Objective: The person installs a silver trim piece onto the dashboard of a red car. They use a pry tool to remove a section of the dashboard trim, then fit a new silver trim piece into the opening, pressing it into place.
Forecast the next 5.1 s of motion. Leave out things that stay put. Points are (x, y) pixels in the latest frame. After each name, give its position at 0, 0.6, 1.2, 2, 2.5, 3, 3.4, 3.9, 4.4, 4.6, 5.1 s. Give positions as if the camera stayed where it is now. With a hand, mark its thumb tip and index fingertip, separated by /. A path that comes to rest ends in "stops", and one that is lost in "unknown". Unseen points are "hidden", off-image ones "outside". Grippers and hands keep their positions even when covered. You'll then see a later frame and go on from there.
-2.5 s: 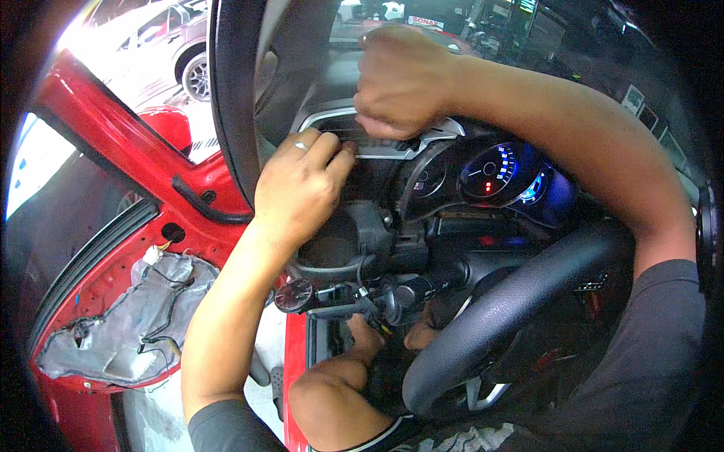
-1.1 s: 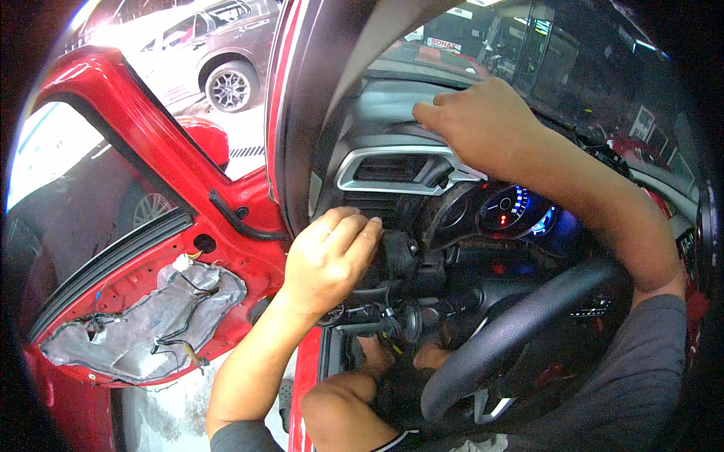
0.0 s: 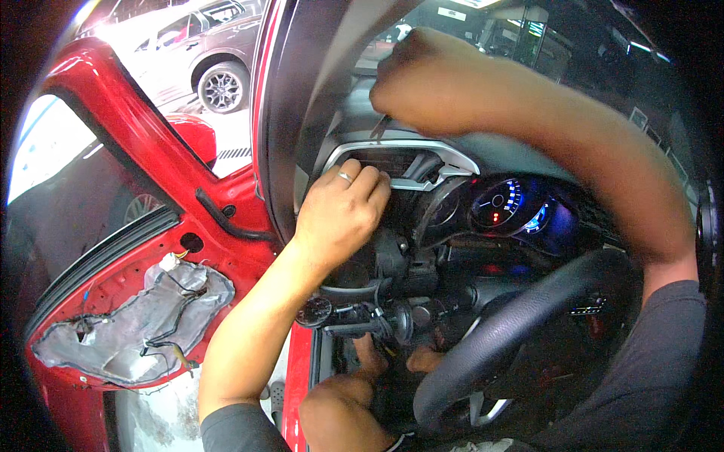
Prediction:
silver air vent trim frame: (402, 163) (402, 161) (416, 162) (407, 159) (397, 161) stops
metal pry tool: (381, 124) (446, 94) (478, 119) (497, 137) (494, 157) (490, 156) (489, 162) (478, 161) (483, 153) (485, 156) hidden
left hand: (377, 205)/(379, 181) (377, 198)/(383, 180) (400, 156)/(408, 140) (434, 177)/(434, 162) (446, 187)/(445, 175) (449, 182)/(449, 174) (465, 186)/(449, 179) (461, 183)/(439, 180) (456, 182)/(436, 181) (456, 184)/(438, 181) (460, 186)/(441, 170)
right hand: (405, 106)/(410, 101) (478, 99)/(468, 93) (504, 125)/(493, 117) (517, 131)/(510, 124) (522, 146)/(517, 147) (510, 149)/(504, 144) (511, 160)/(508, 157) (497, 158)/(503, 153) (508, 153)/(514, 148) (509, 156)/(513, 152) (499, 164)/(506, 158)

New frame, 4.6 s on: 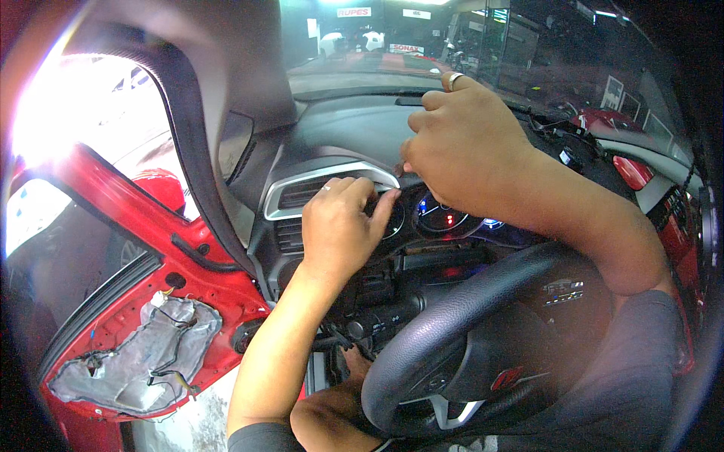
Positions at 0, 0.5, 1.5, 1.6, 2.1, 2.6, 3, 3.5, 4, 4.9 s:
metal pry tool: (400, 167) hidden hidden (409, 180) (406, 178) (402, 175) (400, 174) hidden hidden (392, 148)
left hand: (387, 197)/(368, 199) (390, 199)/(367, 188) (380, 194)/(367, 162) (380, 192)/(368, 158) (380, 195)/(365, 159) (387, 194)/(372, 155) (396, 190)/(373, 159) (394, 189)/(368, 166) stops
right hand: (425, 162)/(432, 156) (415, 172)/(424, 164) (441, 174)/(444, 168) (439, 170)/(442, 163) (418, 165)/(419, 164) (426, 174)/(429, 169) (416, 165)/(414, 162) (403, 170)/(401, 164) (399, 169)/(392, 161) (395, 168)/(393, 161)

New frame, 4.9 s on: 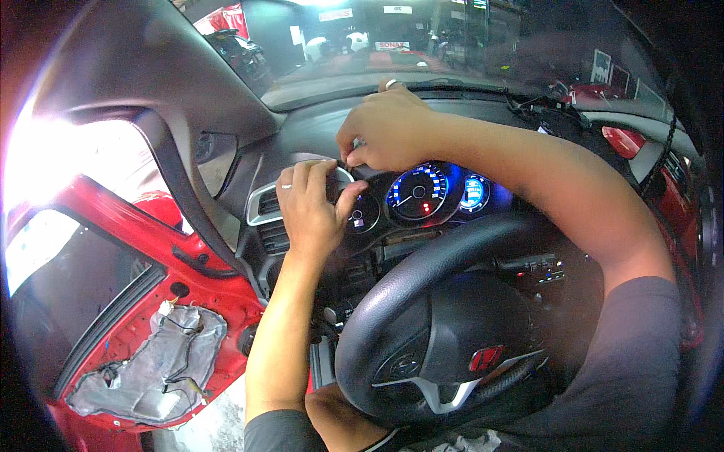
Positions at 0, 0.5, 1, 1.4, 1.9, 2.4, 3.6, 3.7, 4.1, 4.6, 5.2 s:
metal pry tool: (355, 147) (350, 145) (345, 143) (348, 140) (333, 158) (336, 137) (335, 141) (337, 139) (310, 153) (310, 153) (296, 159)
left hand: (364, 188)/(332, 163) (361, 187)/(329, 164) (332, 195)/(310, 168) (333, 197)/(311, 165) (334, 197)/(311, 167) (337, 199)/(314, 166) (288, 189)/(288, 177) (288, 189)/(288, 177) (289, 188)/(285, 178) (286, 189)/(275, 179) (286, 188)/(275, 179)
right hand: (359, 165)/(359, 159) (356, 166)/(349, 159) (346, 162)/(351, 155) (349, 161)/(348, 157) (341, 159)/(343, 150) (334, 159)/(334, 156) (335, 152)/(337, 148) (335, 151)/(336, 148) (311, 163)/(313, 157) (305, 168)/(313, 158) (295, 171)/(301, 162)

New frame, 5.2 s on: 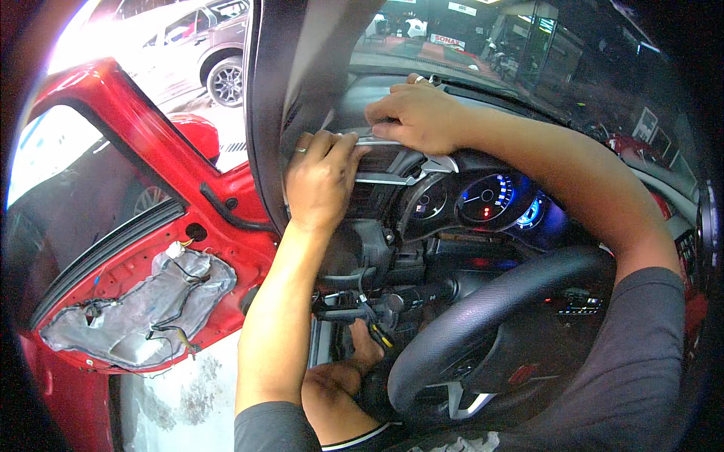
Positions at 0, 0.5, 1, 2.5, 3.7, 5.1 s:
silver air vent trim frame: (382, 159) (380, 173) (379, 165) (310, 318) (329, 196) (299, 405)
metal pry tool: (382, 122) (400, 111) (422, 98) (556, 222) (554, 220) hidden
left hand: (364, 150)/(355, 136) (358, 164)/(349, 151) (331, 178)/(339, 149) (347, 304)/(336, 313) (343, 211)/(343, 189) (324, 413)/(348, 408)
right hand: (379, 134)/(385, 127) (360, 146)/(366, 138) (405, 125)/(417, 106) (569, 190)/(560, 215) (564, 189)/(554, 214) (665, 337)/(671, 318)

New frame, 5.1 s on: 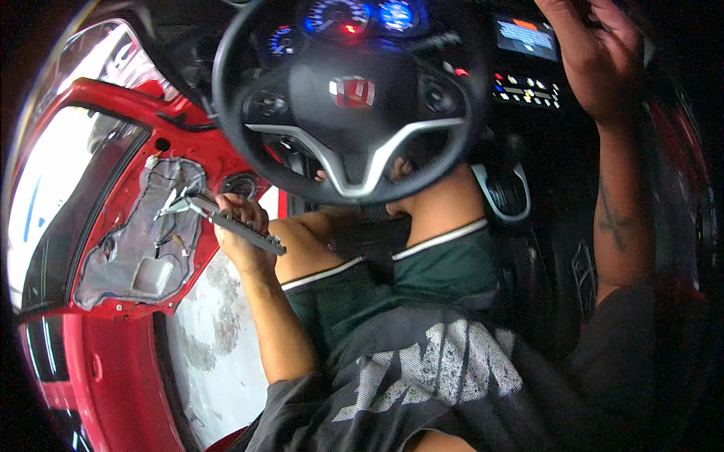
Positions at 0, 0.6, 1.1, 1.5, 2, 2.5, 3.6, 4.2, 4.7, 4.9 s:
silver air vent trim frame: (221, 218) (440, 194) (504, 270) (480, 250) (456, 237) (578, 199) (605, 258) stops
metal pry tool: hidden (613, 243) (539, 269) (521, 272) (513, 278) hidden hidden (546, 217) (520, 227) (519, 223)
left hand: (216, 198)/(239, 195) (437, 213)/(445, 197) (495, 290)/(500, 269) (482, 284)/(477, 279) (467, 267)/(474, 254) (489, 286)/(497, 266) (478, 263)/(483, 259) (420, 217)/(424, 211) (482, 231)/(493, 205) (480, 231)/(494, 205)
right hand: outside (585, 232)/(581, 216) (520, 266)/(518, 260) (501, 273)/(504, 255) (497, 278)/(502, 252) (600, 225)/(598, 218) (646, 228)/(655, 218) (559, 225)/(556, 218) (530, 238)/(522, 225) (529, 235)/(521, 224)

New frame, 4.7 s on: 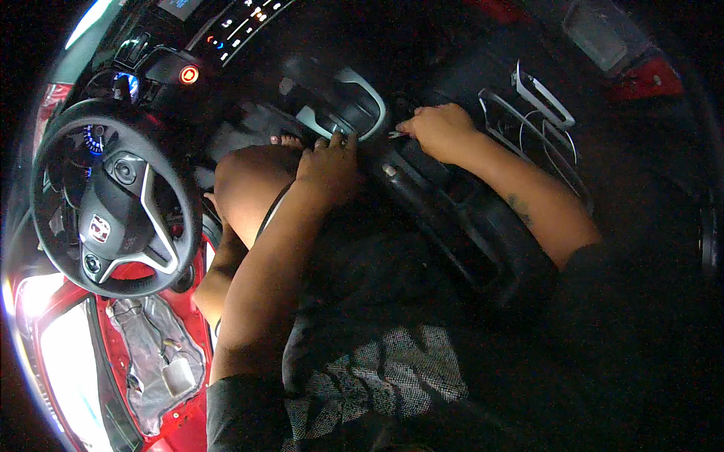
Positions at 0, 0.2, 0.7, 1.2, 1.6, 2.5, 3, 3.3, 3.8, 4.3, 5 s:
metal pry tool: (400, 133) (397, 130) (395, 130) (392, 129) (394, 127) (401, 121) (382, 114) hidden hidden hidden hidden
left hand: (352, 173)/(350, 136) (353, 173)/(353, 134) (358, 184)/(353, 141) (357, 181)/(351, 142) (351, 175)/(350, 141) (350, 170)/(344, 138) (357, 161)/(351, 139) (356, 155)/(350, 140) (354, 158)/(352, 138) (357, 152)/(356, 128) (359, 148)/(360, 136)
right hand: (421, 137)/(403, 130) (420, 134)/(403, 128) (418, 133)/(400, 126) (413, 130)/(404, 127) (407, 124)/(403, 123) (415, 125)/(412, 119) (397, 109)/(388, 107) (393, 111)/(389, 109) (386, 111)/(387, 111) (364, 101)/(366, 101) (379, 126)/(381, 125)

